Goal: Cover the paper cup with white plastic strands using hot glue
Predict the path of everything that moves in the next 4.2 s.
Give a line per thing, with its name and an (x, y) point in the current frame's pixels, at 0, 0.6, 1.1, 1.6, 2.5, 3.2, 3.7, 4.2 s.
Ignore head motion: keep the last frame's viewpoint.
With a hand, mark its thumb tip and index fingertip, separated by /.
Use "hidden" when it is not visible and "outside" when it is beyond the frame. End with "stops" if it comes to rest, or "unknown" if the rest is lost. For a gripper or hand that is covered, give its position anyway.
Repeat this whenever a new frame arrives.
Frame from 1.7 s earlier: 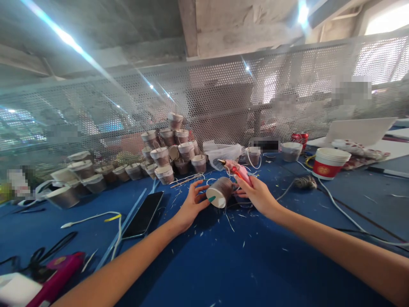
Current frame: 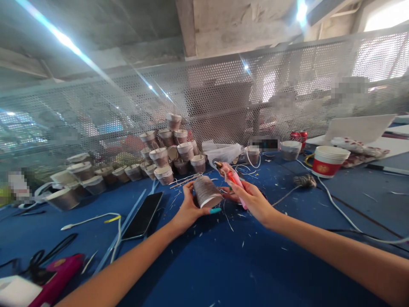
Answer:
twine-wrapped paper cup: (207, 192) (211, 194) (203, 189) (197, 187) stops
pink hot glue gun: (233, 177) (234, 177) (240, 170) (234, 176) (234, 174) (233, 175) (237, 173) (241, 176)
strand of twine: (284, 196) (284, 197) (225, 193) stops
left hand: (215, 208)/(199, 182) (216, 212)/(203, 179) (211, 202)/(192, 174) (207, 198)/(184, 173) stops
right hand: (228, 183)/(226, 186) (230, 181)/(228, 184) (238, 182)/(244, 178) (238, 186)/(238, 179) (241, 184)/(238, 176) (240, 185)/(237, 177) (243, 182)/(241, 173) (242, 183)/(245, 177)

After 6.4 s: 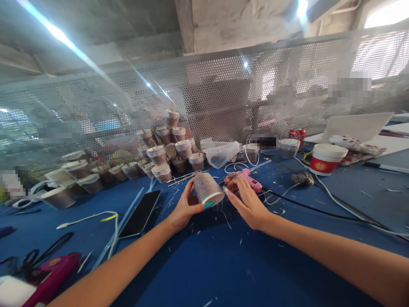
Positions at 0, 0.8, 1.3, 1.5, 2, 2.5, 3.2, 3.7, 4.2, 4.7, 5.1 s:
twine-wrapped paper cup: (208, 190) (208, 189) (201, 187) (201, 187) (198, 185) stops
pink hot glue gun: (245, 178) (245, 178) (240, 177) (240, 177) (243, 168) (233, 167) (231, 170) (231, 169) (230, 170) (231, 168) (233, 167)
left hand: (207, 205)/(202, 176) (208, 210)/(198, 171) (206, 203)/(193, 174) (206, 204)/(193, 175) (204, 200)/(189, 173) stops
right hand: (229, 191)/(228, 190) (224, 214)/(215, 181) (241, 177)/(250, 169) (238, 184)/(252, 178) (244, 172)/(252, 181) (237, 178)/(238, 169) (237, 180)/(234, 170) (239, 178)/(235, 168) (238, 179)/(234, 169) (240, 177)/(236, 167) (242, 176)/(238, 166)

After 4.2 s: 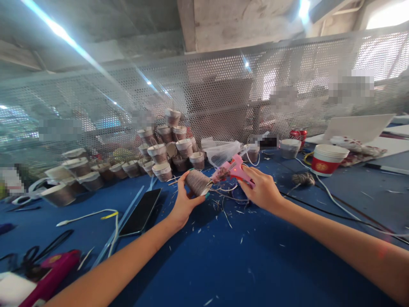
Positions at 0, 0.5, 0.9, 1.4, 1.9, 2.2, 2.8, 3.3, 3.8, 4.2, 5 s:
twine-wrapped paper cup: (199, 182) (199, 182) (198, 182) (199, 182) (202, 184) (207, 186) (212, 191) (213, 191) (208, 186) (210, 187) (206, 187)
pink hot glue gun: (233, 169) (235, 167) (237, 166) (240, 170) (252, 176) (252, 176) (252, 176) (252, 176) (252, 176) (252, 176) (246, 175)
right hand: (241, 178)/(237, 168) (243, 176)/(239, 166) (245, 175)/(241, 165) (246, 179)/(246, 174) (224, 196)/(227, 197) (228, 183)/(235, 199) (229, 183)/(235, 199) (225, 187)/(234, 203) (227, 200)/(221, 180) (227, 206)/(219, 177) (240, 179)/(240, 171)

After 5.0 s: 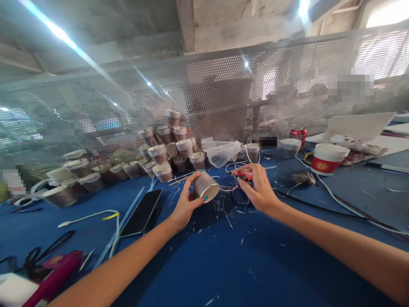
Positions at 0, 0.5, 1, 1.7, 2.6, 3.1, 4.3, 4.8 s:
pink hot glue gun: (246, 175) (247, 174) (240, 164) (236, 169) (238, 168) (239, 167) (245, 178) (245, 178)
right hand: (240, 179)/(240, 171) (246, 178)/(255, 179) (242, 175)/(247, 168) (242, 181)/(242, 173) (244, 178)/(243, 170) (245, 177)/(244, 169) (226, 196)/(225, 189) (228, 183)/(233, 199)

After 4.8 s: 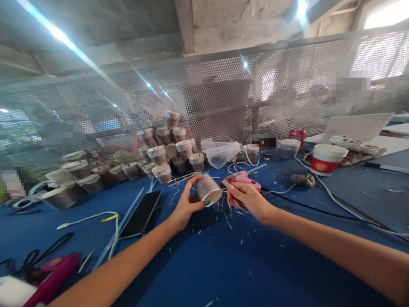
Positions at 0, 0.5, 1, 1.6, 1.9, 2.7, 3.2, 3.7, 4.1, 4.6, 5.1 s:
twine-wrapped paper cup: (208, 189) (213, 194) (212, 193) (211, 192) (209, 191) (210, 192) (206, 188) (201, 186) (197, 185) (193, 184) (193, 183)
pink hot glue gun: (243, 179) (243, 179) (243, 179) (243, 179) (243, 179) (243, 179) (243, 179) (240, 179) (239, 169) (233, 170) (233, 169)
left hand: (208, 204)/(201, 177) (210, 208)/(206, 181) (210, 208)/(203, 177) (207, 207)/(203, 175) (206, 203)/(201, 175) (211, 209)/(203, 176) (210, 203)/(200, 177) (208, 201)/(192, 173) (205, 198)/(187, 173) (204, 196)/(184, 172) (203, 196)/(183, 172)
right hand: (227, 184)/(231, 200) (227, 181)/(231, 195) (226, 186)/(235, 199) (224, 189)/(235, 203) (227, 186)/(232, 196) (225, 212)/(218, 180) (231, 196)/(225, 175) (238, 186)/(248, 181) (239, 177)/(246, 176) (239, 180)/(239, 173) (239, 179)/(237, 173)

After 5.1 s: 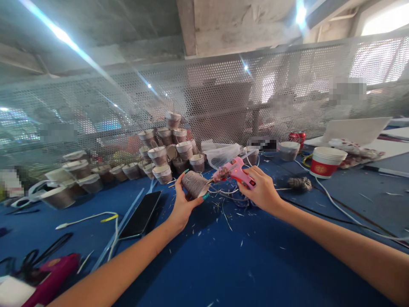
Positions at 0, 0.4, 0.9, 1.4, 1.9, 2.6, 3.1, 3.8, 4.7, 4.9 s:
twine-wrapped paper cup: (195, 184) (196, 184) (195, 184) (195, 184) (196, 184) (210, 190) (213, 194) (213, 193) (211, 191) (210, 189)
pink hot glue gun: (235, 171) (235, 170) (236, 170) (235, 170) (240, 170) (248, 179) stops
strand of twine: (224, 192) (224, 192) (224, 192) (224, 192) (224, 192) (226, 201) (230, 192) stops
left hand: (205, 197)/(185, 173) (205, 197)/(185, 174) (205, 197)/(185, 173) (206, 197)/(186, 174) (206, 196)/(186, 175) (212, 202)/(201, 174) (214, 206)/(206, 178) (213, 206)/(206, 181) (211, 205)/(203, 181) (210, 206)/(200, 180)
right hand: (241, 181)/(239, 174) (242, 179)/(240, 173) (243, 179)/(241, 173) (242, 181)/(240, 174) (241, 180)/(244, 174) (219, 206)/(228, 204) (227, 188)/(235, 201) (227, 191)/(235, 205) (229, 187)/(235, 200) (230, 195)/(226, 187)

